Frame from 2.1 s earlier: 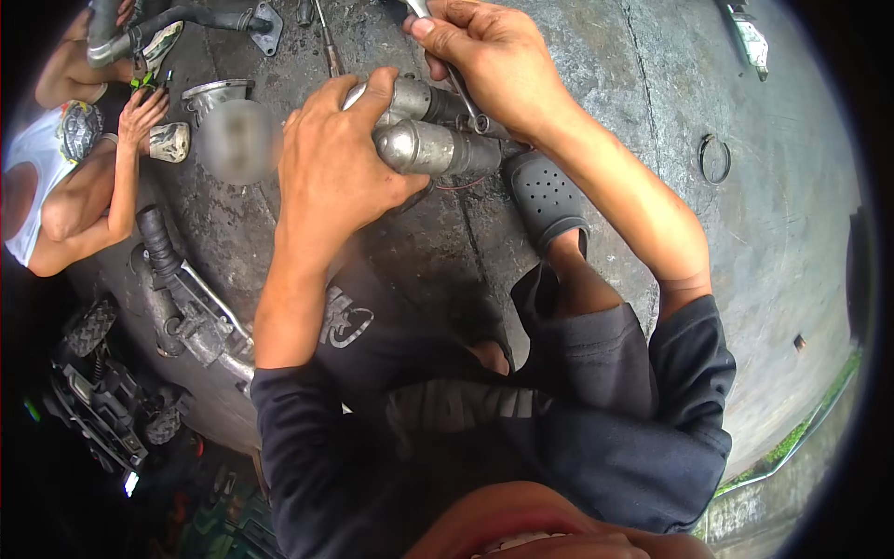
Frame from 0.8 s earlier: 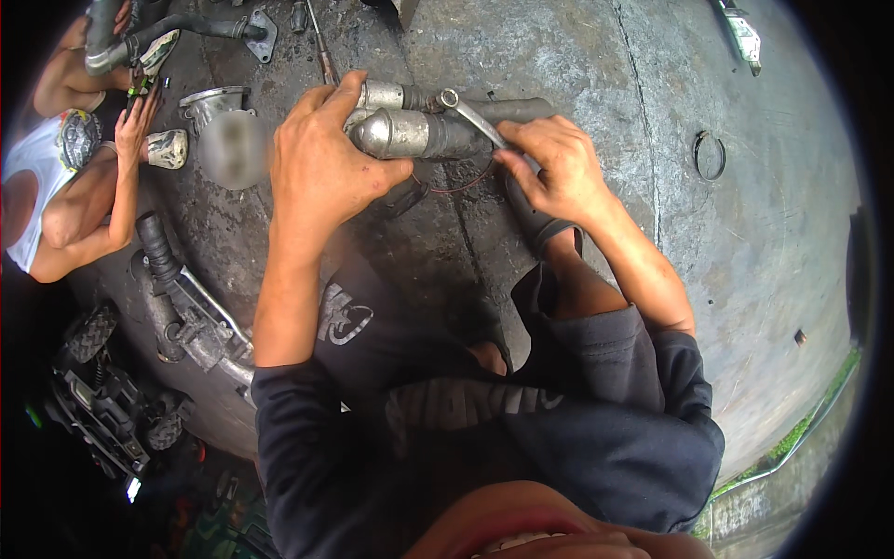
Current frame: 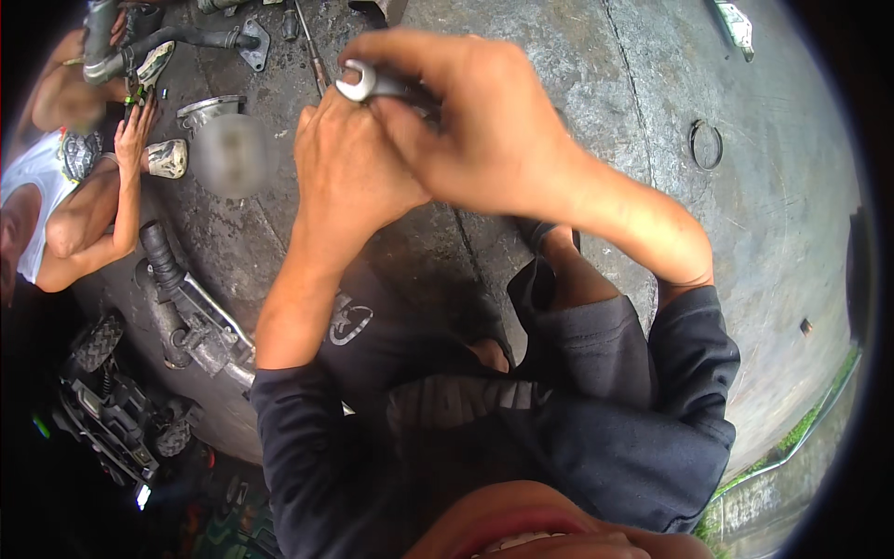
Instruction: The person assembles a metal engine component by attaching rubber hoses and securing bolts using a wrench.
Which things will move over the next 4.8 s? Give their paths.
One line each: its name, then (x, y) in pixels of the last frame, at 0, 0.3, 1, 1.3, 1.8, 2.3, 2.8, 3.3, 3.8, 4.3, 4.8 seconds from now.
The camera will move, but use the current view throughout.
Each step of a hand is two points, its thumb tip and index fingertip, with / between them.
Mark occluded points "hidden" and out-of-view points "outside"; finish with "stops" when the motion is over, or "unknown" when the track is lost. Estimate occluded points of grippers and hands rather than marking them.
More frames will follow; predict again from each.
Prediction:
metal engine housing with black rubber hoses: (416, 109) (424, 111) (449, 140) (440, 120) (448, 135) (433, 125) (463, 142) (456, 139) (440, 125) (449, 134) (425, 117)
small combination wrench: (398, 89) (465, 152) (463, 60) (428, 160) (495, 91) (477, 168) (459, 78) (514, 94) (488, 166) (431, 58) (490, 104)
left hand: (430, 164)/(419, 100) (399, 147)/(363, 64) (418, 175)/(393, 85) (429, 172)/(410, 88) (406, 172)/(390, 77) (416, 162)/(386, 69) (445, 180)/(434, 78) (416, 173)/(401, 79) (412, 163)/(385, 68) (426, 163)/(394, 72) (398, 152)/(356, 76)
right hand: (396, 118)/(359, 71) (480, 239)/(457, 223) (473, 79)/(452, 41) (472, 210)/(402, 139) (513, 89)/(503, 82) (483, 233)/(467, 209) (473, 97)/(437, 65) (536, 117)/(522, 89) (514, 234)/(481, 197) (456, 107)/(426, 58) (504, 148)/(497, 125)

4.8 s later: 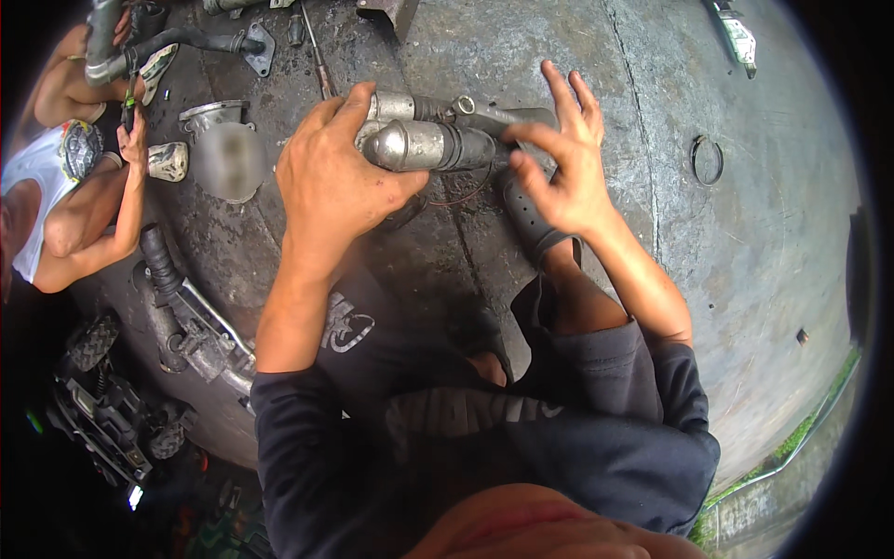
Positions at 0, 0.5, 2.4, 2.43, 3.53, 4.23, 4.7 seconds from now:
metal engine housing with black rubber hoses: (436, 133) (447, 157) (429, 134) (428, 137) (461, 185) (467, 239) (502, 252)
small combination wrench: (500, 122) (406, 90) (498, 121) (497, 124) (552, 152) (532, 218) (545, 202)
left hand: (407, 168)/(366, 88) (426, 189)/(396, 95) (421, 165)/(366, 95) (420, 167)/(365, 98) (446, 213)/(407, 127) (444, 262)/(405, 190) (476, 282)/(427, 209)
right hand: (513, 167)/(506, 143) (442, 128)/(427, 91) (513, 160)/(505, 148) (510, 158)/(501, 145) (540, 160)/(554, 152) (552, 215)/(529, 216) (565, 192)/(551, 193)

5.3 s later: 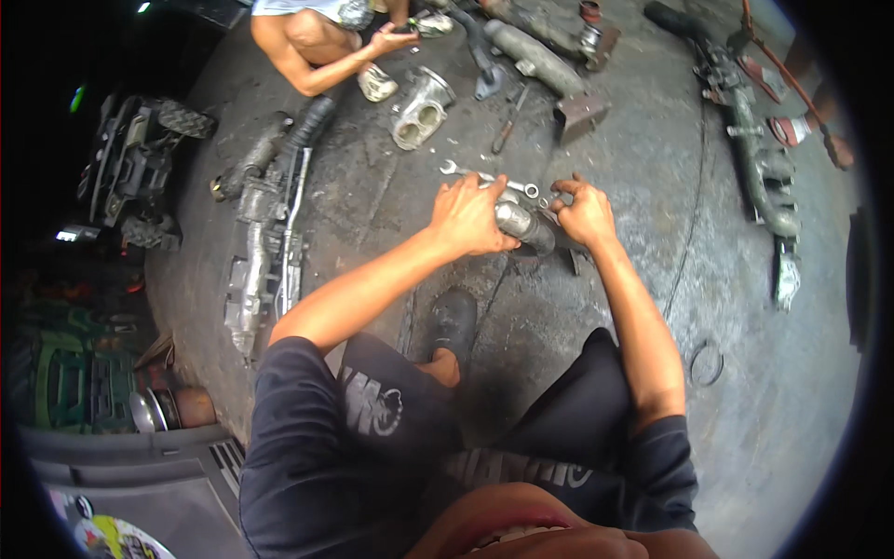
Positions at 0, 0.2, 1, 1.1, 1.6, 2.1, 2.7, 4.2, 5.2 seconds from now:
metal engine housing with black rubber hoses: (528, 225) (509, 237) (502, 258) (500, 254) (491, 237) (482, 248) (485, 247) (472, 268) (492, 265)
small combination wrench: (556, 204) (550, 226) (506, 201) (498, 208) (508, 238) (494, 257) (502, 249) (502, 337) (502, 337)
left hand: (507, 244)/(497, 175) (502, 259)/(491, 191) (495, 274)/(489, 215) (494, 273)/(486, 215) (477, 254)/(467, 206) (468, 265)/(450, 218) (472, 265)/(454, 219) (446, 280)/(438, 236) (466, 274)/(458, 231)
right hand: (558, 202)/(559, 186) (552, 221)/(554, 203) (500, 215)/(492, 199) (503, 225)/(485, 205) (452, 287)/(477, 288) (446, 305)/(472, 304) (445, 312)/(464, 307) (470, 292)/(475, 299) (505, 280)/(523, 271)

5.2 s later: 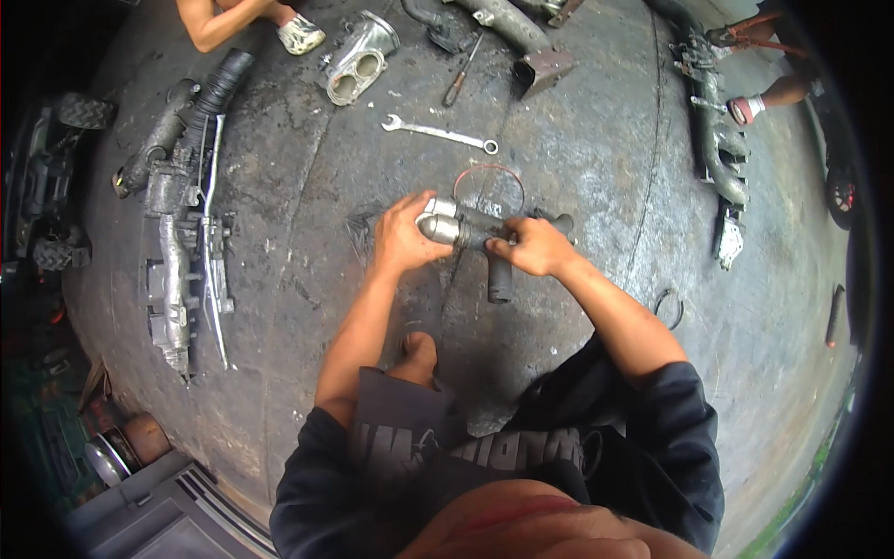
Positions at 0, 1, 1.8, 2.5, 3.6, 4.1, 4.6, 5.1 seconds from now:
metal engine housing with black rubber hoses: (475, 232) (464, 216) (465, 210) (455, 206) (457, 211) (463, 221) (460, 226) (459, 218)
left hand: (443, 243)/(432, 193) (427, 223)/(414, 188) (433, 227)/(421, 188) (422, 229)/(416, 190) (426, 234)/(410, 195) stops
right hand: (494, 249)/(506, 237) (528, 252)/(534, 235) (497, 274)/(487, 223) (465, 258)/(456, 216) (468, 203)/(481, 212) (467, 229)/(482, 215) (460, 243)/(479, 216) (457, 231)/(477, 216)

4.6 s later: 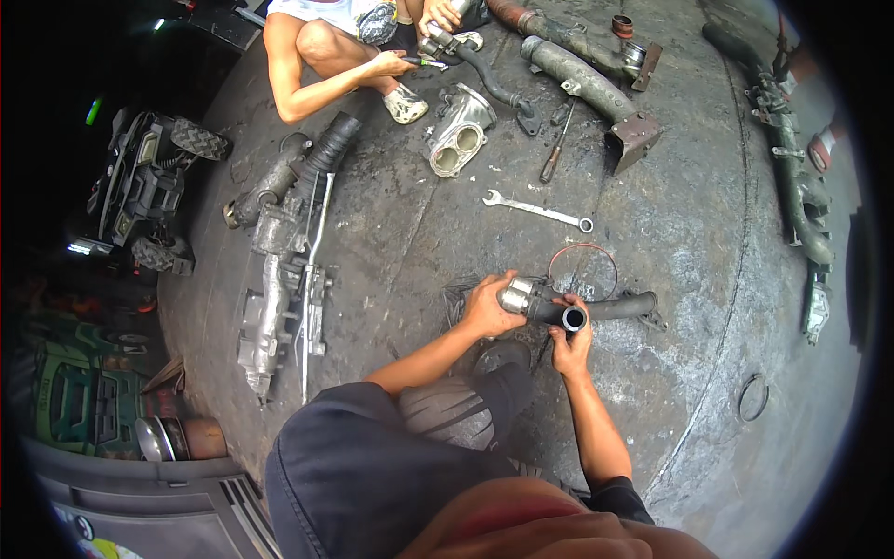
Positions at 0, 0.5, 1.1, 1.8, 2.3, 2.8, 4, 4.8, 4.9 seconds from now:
metal engine housing with black rubber hoses: (548, 306) (548, 298) (550, 296) (543, 297) (556, 302) (552, 301) (570, 301) (559, 297) (568, 294)
small combination wrench: hidden hidden (592, 343) (814, 368) hidden hidden hidden (594, 380) (594, 380)
left hand: (519, 318)/(513, 275) (518, 312)/(509, 271) (519, 309)/(511, 265) (517, 310)/(507, 268) (522, 313)/(514, 270) (522, 313)/(521, 263) (542, 320)/(547, 291) (526, 310)/(532, 280) (528, 311)/(534, 280)
right hand: (545, 323)/(566, 296) (544, 311)/(566, 297) (592, 314)/(595, 326) unknown

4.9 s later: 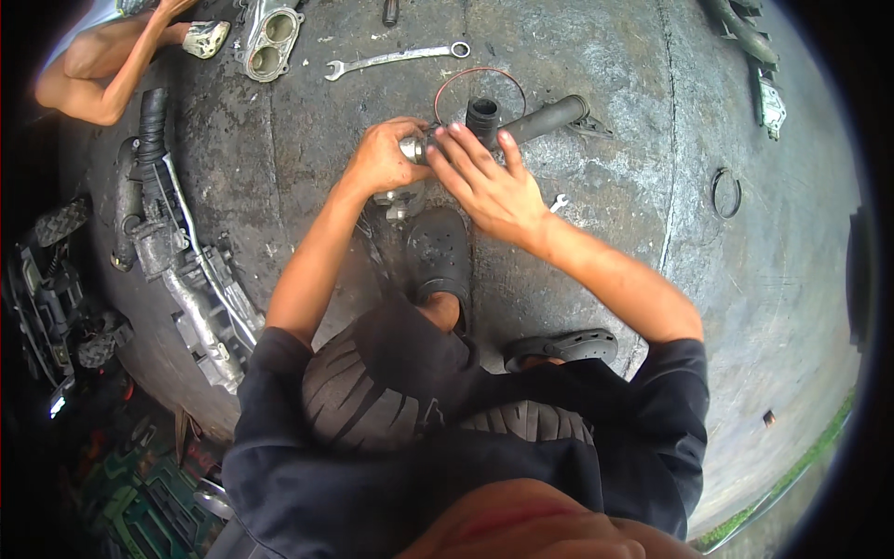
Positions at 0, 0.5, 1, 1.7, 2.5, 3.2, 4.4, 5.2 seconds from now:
metal engine housing with black rubber hoses: (472, 134) (455, 162) (474, 202) (491, 174) (482, 150) (485, 169) (494, 179) (556, 216)
left hand: (432, 173)/(423, 134) (445, 186)/(437, 148) (447, 215)/(454, 183) (454, 188)/(456, 154) (454, 136)/(453, 126) (456, 169)/(455, 150) (464, 176)/(472, 139) (524, 221)/(546, 182)
right hand: (465, 184)/(445, 148) (471, 168)/(465, 154) (495, 224)/(488, 207) (520, 220)/(514, 184) (446, 163)/(445, 168) (466, 192)/(457, 186) (518, 205)/(519, 189) (579, 250)/(581, 232)

